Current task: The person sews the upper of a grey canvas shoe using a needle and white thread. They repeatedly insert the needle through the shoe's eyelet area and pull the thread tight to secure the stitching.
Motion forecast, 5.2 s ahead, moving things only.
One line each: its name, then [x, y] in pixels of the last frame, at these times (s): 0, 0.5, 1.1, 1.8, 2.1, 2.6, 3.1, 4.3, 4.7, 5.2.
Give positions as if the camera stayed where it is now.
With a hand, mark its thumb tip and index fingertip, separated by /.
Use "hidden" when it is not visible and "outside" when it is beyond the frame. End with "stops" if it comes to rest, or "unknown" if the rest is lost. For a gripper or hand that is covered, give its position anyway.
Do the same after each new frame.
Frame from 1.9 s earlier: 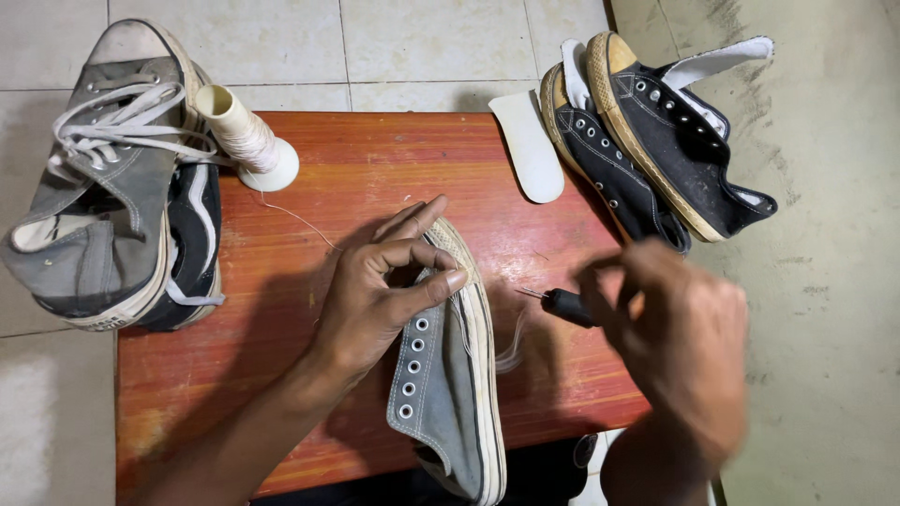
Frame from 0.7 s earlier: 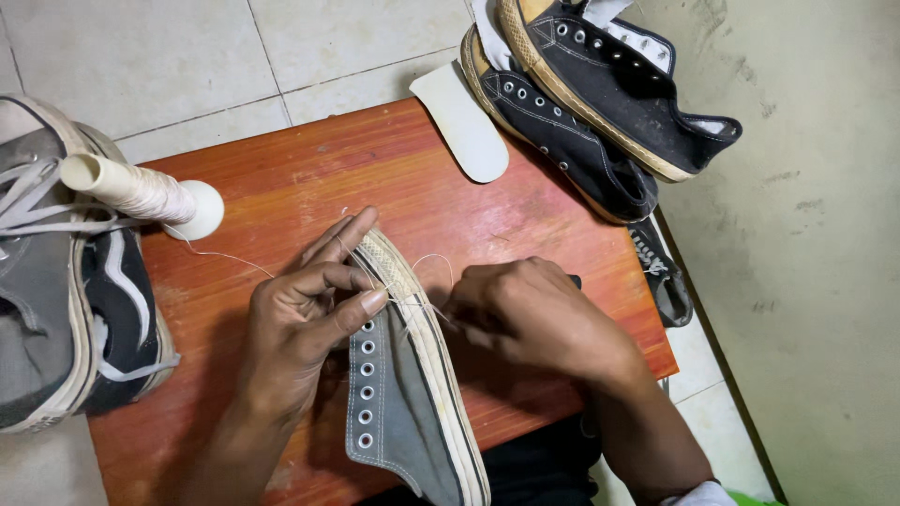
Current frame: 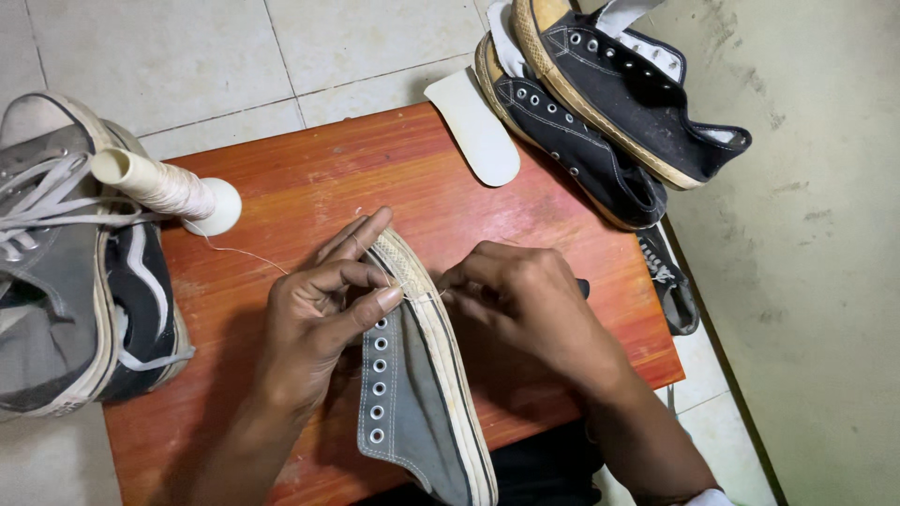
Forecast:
grey canvas shoe without laces: [423, 374] [420, 381] [411, 377] [411, 380] [412, 382] [411, 382] [415, 379] [398, 387] [401, 384] [416, 376]
white sewing thread: [426, 295] [420, 288] [422, 297] [442, 292] [444, 303] [501, 274] [460, 230] [382, 278] [403, 304] [419, 302]
left hand: [395, 296]/[394, 292] [404, 300]/[404, 293] [406, 301]/[408, 290] [407, 302]/[408, 299] [410, 303]/[407, 304] [402, 300]/[402, 298] [405, 299]/[404, 295] [390, 283]/[390, 284] [375, 278]/[376, 284] [364, 257]/[372, 265]
right hand: [446, 298]/[447, 288] [444, 283]/[411, 256] [439, 316]/[417, 259] [489, 274]/[468, 205] [495, 286]/[453, 255] [631, 184]/[633, 67] [526, 182]/[539, 165] [459, 315]/[458, 315] [455, 297]/[468, 302] [471, 297]/[486, 306]

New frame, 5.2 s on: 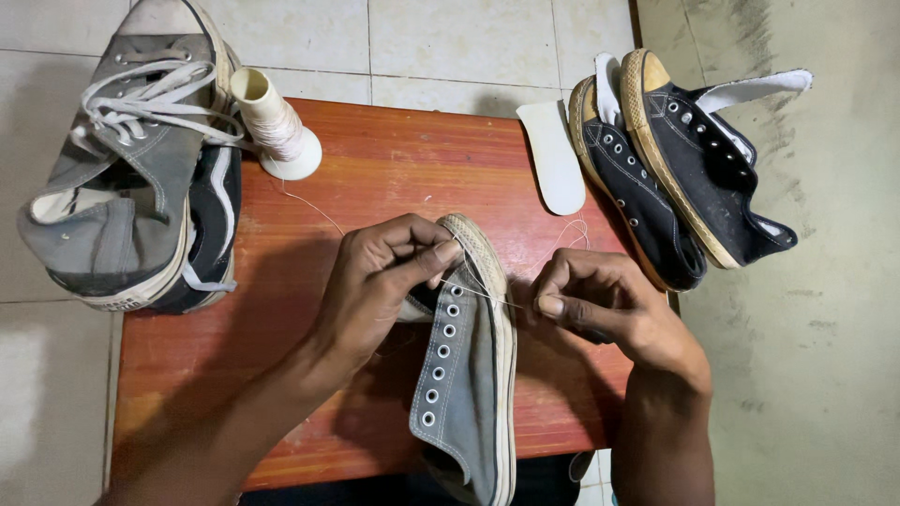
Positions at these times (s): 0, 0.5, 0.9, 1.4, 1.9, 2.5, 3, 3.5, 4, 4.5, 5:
grey canvas shoe without laces: [468, 365] [463, 373] [466, 379] [466, 380] [467, 376] [462, 370] [478, 367] [473, 369] [479, 373] [483, 372] [501, 368]
white sewing thread: [489, 297] [486, 320] [492, 308] [487, 315] [496, 311] [512, 276] [472, 274] [471, 283] [491, 276] stops
left hand: [451, 240]/[452, 251] [459, 237]/[458, 247] [487, 264]/[490, 266] [493, 277]/[489, 293] [471, 265]/[472, 275] [448, 235]/[447, 247] [441, 221]/[441, 230] [459, 248]/[455, 251] [480, 291]/[515, 268] [494, 300]/[482, 301] [483, 307]/[478, 310]
right hand: [542, 306]/[551, 318] [544, 378]/[546, 375] [514, 381]/[519, 375] [548, 373]/[568, 376] [558, 338]/[566, 344] [562, 230]/[562, 244] [508, 275]/[521, 321] [499, 274]/[501, 280] [497, 297]/[492, 303] [505, 292]/[505, 297] [512, 306]/[490, 304]

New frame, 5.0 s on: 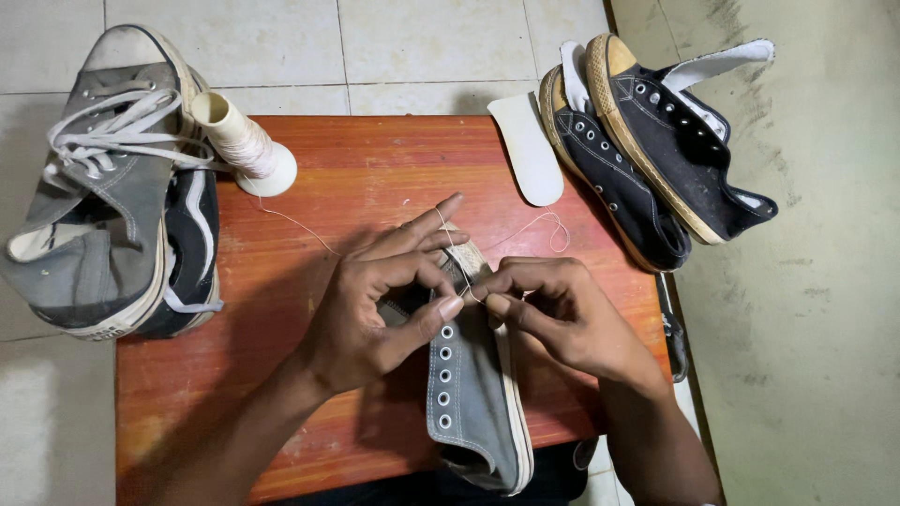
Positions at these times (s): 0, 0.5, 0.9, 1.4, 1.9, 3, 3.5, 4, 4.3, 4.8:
grey canvas shoe without laces: [475, 365] [470, 371] [466, 371] [460, 368] [461, 365] [453, 363] [465, 363] [465, 357] [480, 361] [509, 347]
white sewing thread: [464, 275] [483, 283] [494, 300] [567, 288] [499, 227] [483, 300] [484, 292] [461, 288] [470, 283] [434, 318]
left hand: [452, 307]/[449, 310] [476, 317]/[448, 332] [458, 296]/[463, 293] [456, 280]/[455, 278] [432, 264]/[450, 258] [431, 251]/[433, 249] [436, 260]/[429, 198] [399, 239]/[421, 203] [421, 252]/[444, 228] [439, 293]/[428, 287]
right hand: [487, 302]/[467, 303] [485, 319]/[491, 308] [507, 344]/[522, 333] [808, 276]/[829, 181] [530, 231]/[535, 225] [498, 315]/[505, 316] [520, 289]/[531, 301] [522, 290]/[537, 305] [521, 287]/[530, 301] [561, 292]/[561, 297]

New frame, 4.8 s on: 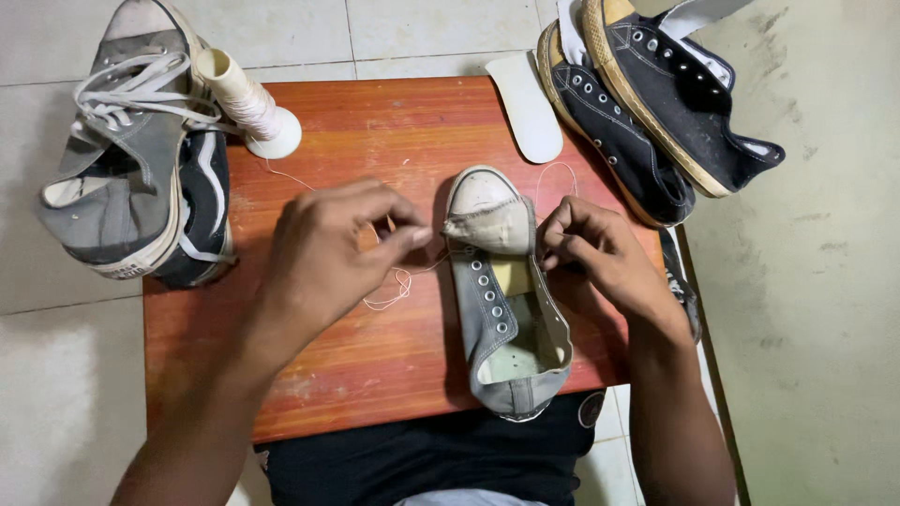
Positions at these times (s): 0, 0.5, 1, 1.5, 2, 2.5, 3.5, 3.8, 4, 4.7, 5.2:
grey canvas shoe without laces: [506, 298] [511, 300] [510, 297] [518, 297] [485, 307] [502, 301] [473, 310] [476, 312] [472, 310] [475, 308] [489, 309]
white sewing thread: [429, 264] [542, 236] [366, 253] [519, 251] [481, 245] [371, 267] [332, 275] [331, 275] [330, 273] [320, 277] [323, 274]
left hand: [430, 234]/[419, 228] [476, 304]/[463, 237] [491, 271]/[492, 257] [496, 259]/[494, 262] [381, 270]/[336, 303] [314, 272]/[293, 265] [467, 305]/[458, 301] [460, 287]/[458, 276] [469, 294]/[469, 286] [468, 290]/[457, 279] [467, 281]/[465, 267]
right hand: [557, 242]/[556, 247] [562, 232]/[561, 247] [553, 236]/[553, 242] [567, 239]/[561, 248] [545, 243]/[541, 258] [553, 253]/[552, 268] [541, 267]/[541, 270] [552, 270]/[553, 271] [554, 269]/[553, 270] [573, 260]/[571, 262] [607, 257]/[600, 252]

